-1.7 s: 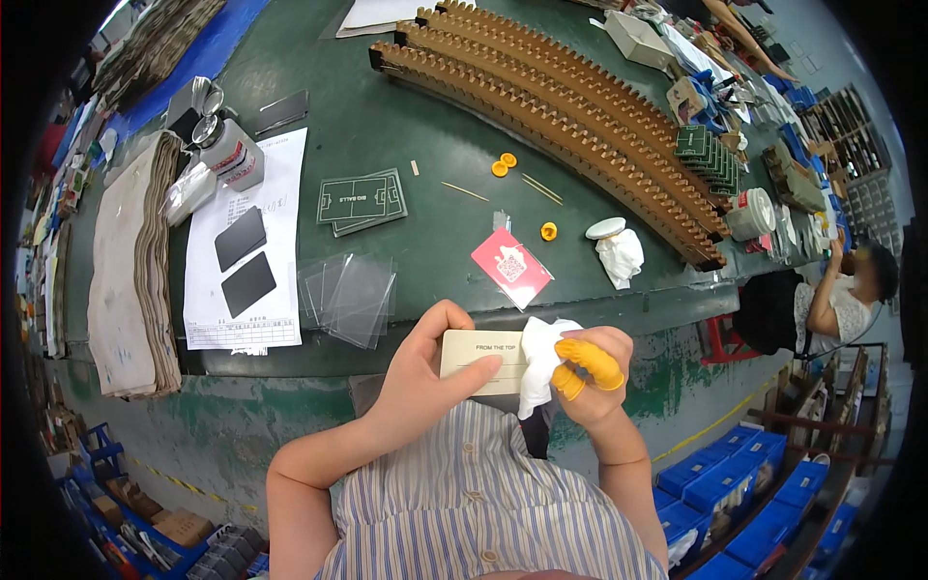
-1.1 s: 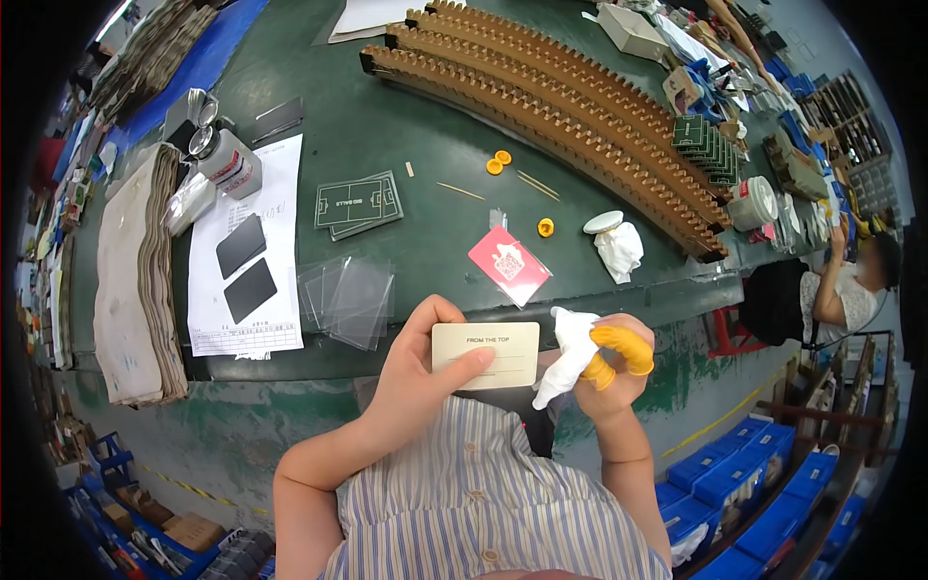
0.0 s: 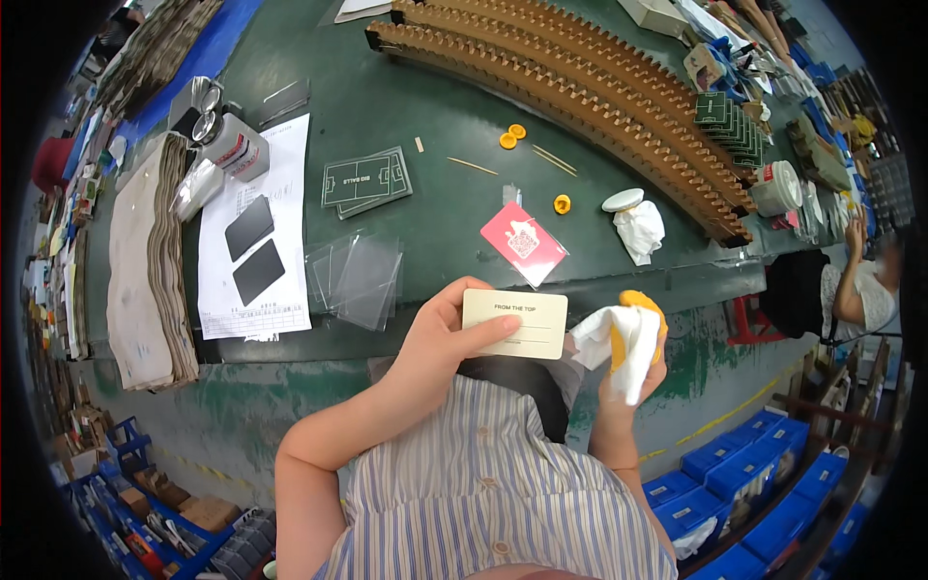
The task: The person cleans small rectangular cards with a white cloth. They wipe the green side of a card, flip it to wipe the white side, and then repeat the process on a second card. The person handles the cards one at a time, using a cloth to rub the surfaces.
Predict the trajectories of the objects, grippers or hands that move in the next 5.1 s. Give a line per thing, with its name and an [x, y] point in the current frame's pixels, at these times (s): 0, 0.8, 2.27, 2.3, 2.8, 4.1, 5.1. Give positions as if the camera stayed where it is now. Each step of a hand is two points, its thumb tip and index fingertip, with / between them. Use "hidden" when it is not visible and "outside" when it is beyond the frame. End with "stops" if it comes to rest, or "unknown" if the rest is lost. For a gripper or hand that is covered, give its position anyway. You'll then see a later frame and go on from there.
green and cream soccer-pitch card: [513, 323] [519, 327] [527, 332] [527, 333] [547, 334] [516, 333] [549, 325]
white wiping cloth: [621, 342] [627, 360] [599, 290] [599, 290] [618, 295] [588, 286] [610, 286]
left hand: [513, 319]/[499, 306] [515, 321]/[488, 321] [471, 327]/[500, 312] [476, 328]/[502, 311] [439, 297]/[490, 284] [461, 305]/[497, 307] [226, 165]/[207, 141]
right hand: [627, 333]/[622, 315] [625, 352]/[637, 329] [548, 334]/[575, 285] [548, 334]/[576, 284] [568, 334]/[600, 284] [536, 333]/[570, 272] [563, 325]/[595, 277]

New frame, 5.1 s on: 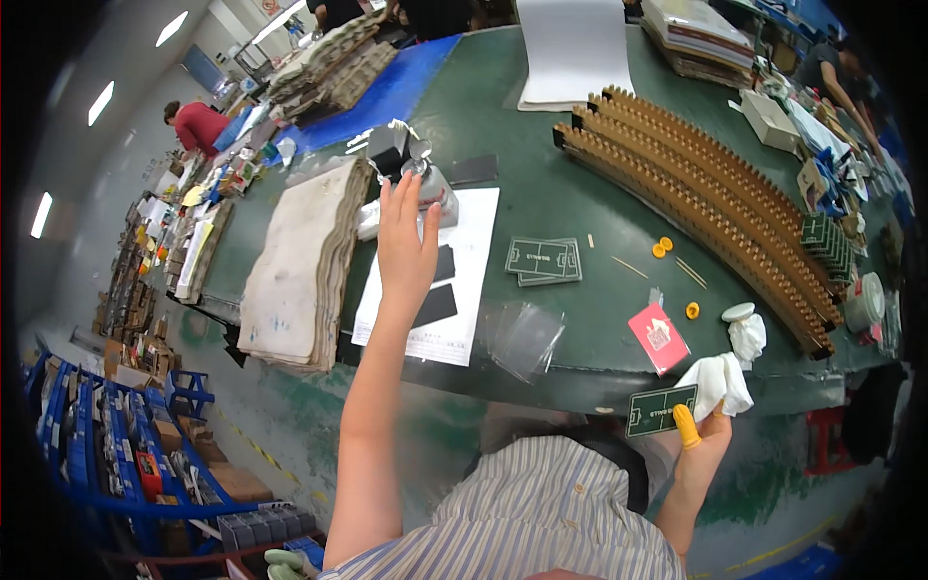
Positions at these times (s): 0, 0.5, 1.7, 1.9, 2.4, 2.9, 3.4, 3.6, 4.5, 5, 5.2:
green and cream soccer-pitch card: [663, 410] [658, 404] [657, 402] [661, 407] [688, 424] [683, 419] [720, 359] [727, 348] [675, 395] stops
white wiping cloth: [718, 384] [714, 380] [717, 381] [721, 385] [744, 412] [739, 410] [775, 372] [775, 370] [739, 379] stops
left hand: [439, 208]/[424, 181] [429, 182]/[424, 167] [418, 180]/[423, 172] [509, 229]/[509, 241] [717, 331]/[694, 355] [684, 346]/[684, 368] [685, 439]/[694, 408] [679, 478]/[697, 415] [651, 382]/[660, 347] [655, 406]/[664, 381] [664, 396]/[669, 380]
right hand: [675, 411]/[708, 376] [674, 405]/[699, 374] [671, 407]/[704, 374] [680, 409]/[708, 376] [702, 429]/[733, 401] [696, 427]/[727, 398] [733, 377]/[767, 359] [728, 367]/[771, 353] [690, 402]/[732, 363] [685, 410]/[725, 371] [684, 407]/[724, 369]

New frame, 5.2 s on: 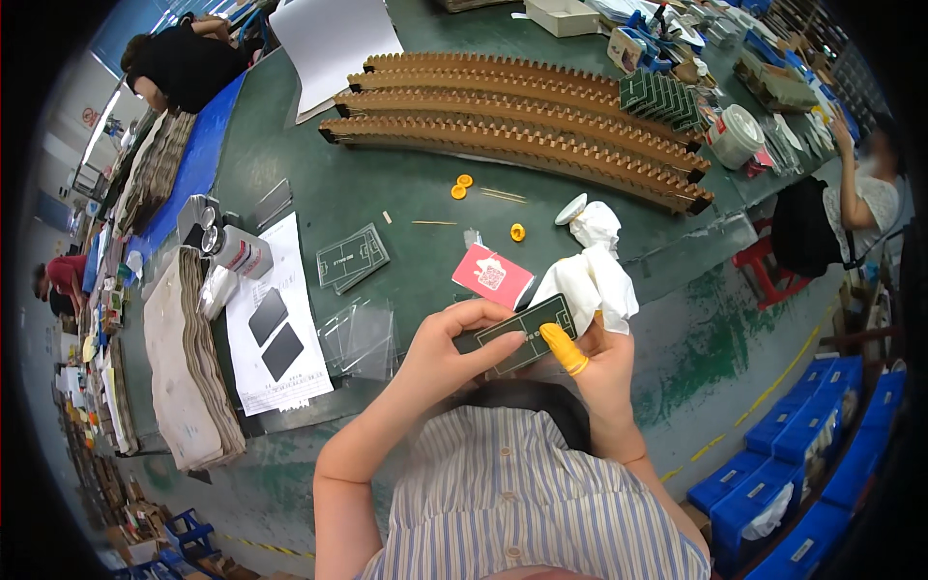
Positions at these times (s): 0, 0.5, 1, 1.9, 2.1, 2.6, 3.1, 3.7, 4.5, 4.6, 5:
green and cream soccer-pitch card: [526, 335] [525, 331] [529, 342] [558, 367] [544, 367] [534, 349] [538, 339] [503, 318] [436, 355] [414, 358] [374, 401]
white wiping cloth: [592, 289] [579, 277] [586, 282] [622, 310] [601, 307] [648, 357] [558, 370] [585, 368] [532, 312] [522, 303] [276, 232]
left hand: [513, 338]/[515, 318] [474, 280]/[512, 316] [459, 273]/[514, 301] [481, 312]/[530, 318] [525, 361]/[529, 318] [527, 350]/[529, 322] [526, 346]/[528, 304] [492, 319]/[488, 285] [432, 360]/[422, 331] [412, 367]/[399, 338] [375, 408]/[364, 381]
right hand: [546, 337]/[573, 278] [541, 326]/[560, 270] [548, 336]/[573, 273] [576, 367]/[615, 293] [561, 366]/[589, 294] [615, 347]/[635, 318] [565, 388]/[567, 368] [597, 362]/[598, 336] [563, 279]/[517, 286] [542, 269]/[495, 280] [284, 247]/[272, 233]

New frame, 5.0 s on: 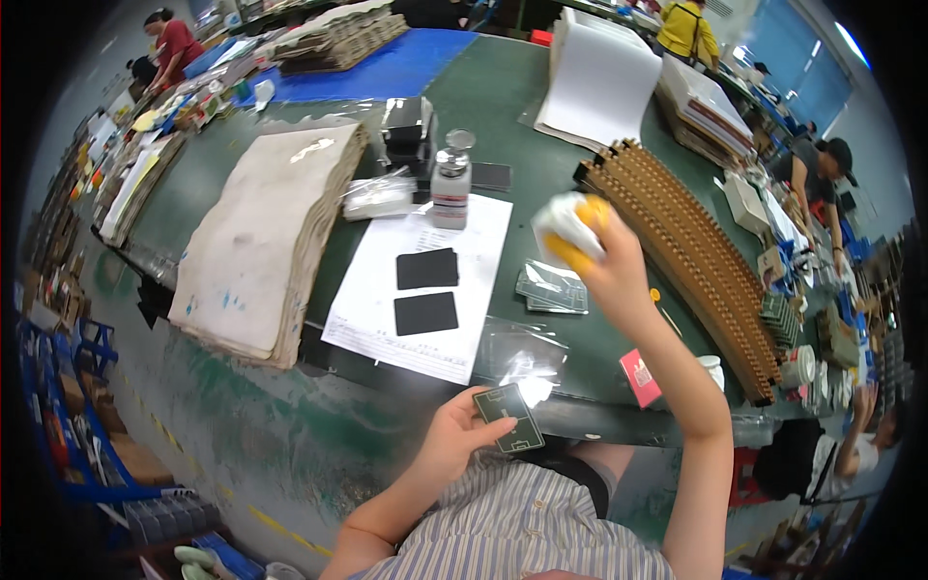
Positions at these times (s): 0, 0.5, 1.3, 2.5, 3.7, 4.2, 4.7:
green and cream soccer-pitch card: [508, 418] [461, 422] [496, 404] [548, 397] [563, 421] stops
white wiping cloth: [563, 229] [463, 154] [546, 403] [573, 441] [597, 399] [613, 401] [612, 427]
left hand: [509, 425]/[506, 395] [450, 413]/[463, 393] [479, 396]/[501, 372] [531, 384]/[555, 379] [552, 405]/[564, 398] stops
right hand: [560, 246]/[557, 226] [496, 159]/[475, 146] [556, 419]/[560, 405] [582, 456]/[589, 453] [608, 418]/[610, 409] [615, 420]/[621, 408] [610, 443]/[619, 438]

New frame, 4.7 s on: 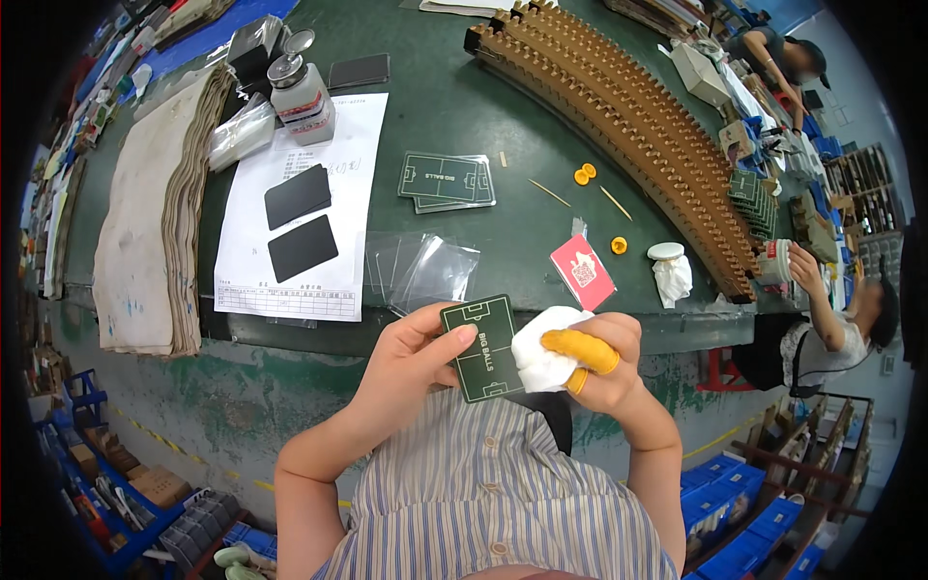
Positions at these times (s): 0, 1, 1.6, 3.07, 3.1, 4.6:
green and cream soccer-pitch card: [483, 348] [506, 339] [512, 340] [508, 350] [507, 350] [521, 351]
white wiping cloth: [548, 348] [597, 331] [549, 368] [560, 399] [566, 398] [625, 380]
left hand: [465, 331]/[482, 317] [486, 318]/[510, 310] [490, 313]/[514, 319] [482, 323]/[508, 329] [482, 323]/[508, 329] [492, 318]/[521, 314]
right hand: [549, 368]/[558, 363] [588, 346]/[588, 323] [557, 390]/[563, 383] [564, 419]/[574, 417] [567, 417]/[577, 415] [617, 385]/[622, 362]

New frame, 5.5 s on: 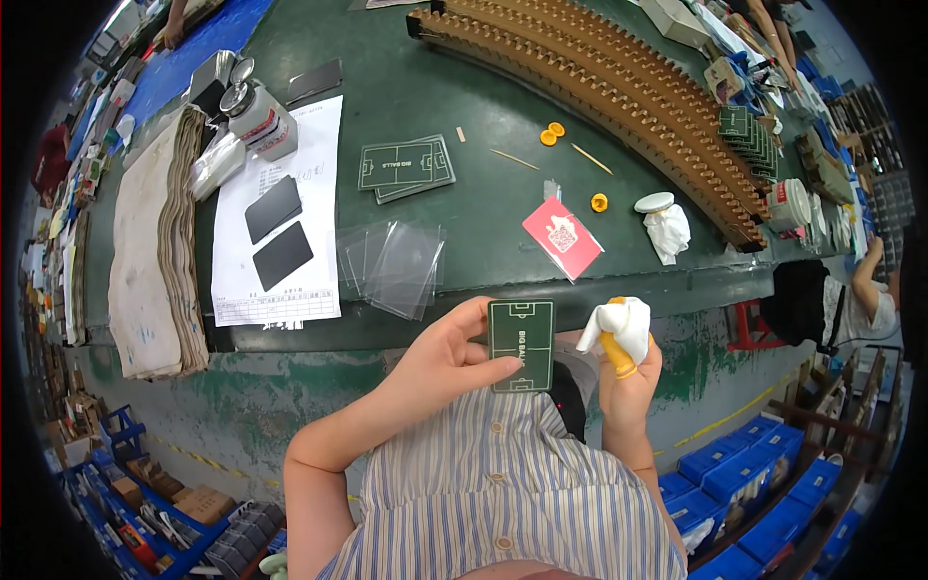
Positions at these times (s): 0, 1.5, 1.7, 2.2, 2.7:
green and cream soccer-pitch card: [519, 345] [521, 331] [518, 337] [539, 331] [579, 313]
white wiping cloth: [618, 326] [608, 329] [590, 323] [605, 307] [644, 289]
left hand: [518, 364]/[521, 313] [499, 355]/[515, 348] [500, 368]/[515, 359] [485, 296]/[479, 252] [503, 289]/[524, 281]
right hand: [613, 338]/[615, 306] [609, 348]/[603, 310] [583, 350]/[579, 306] [567, 340]/[598, 287] [603, 322]/[636, 273]

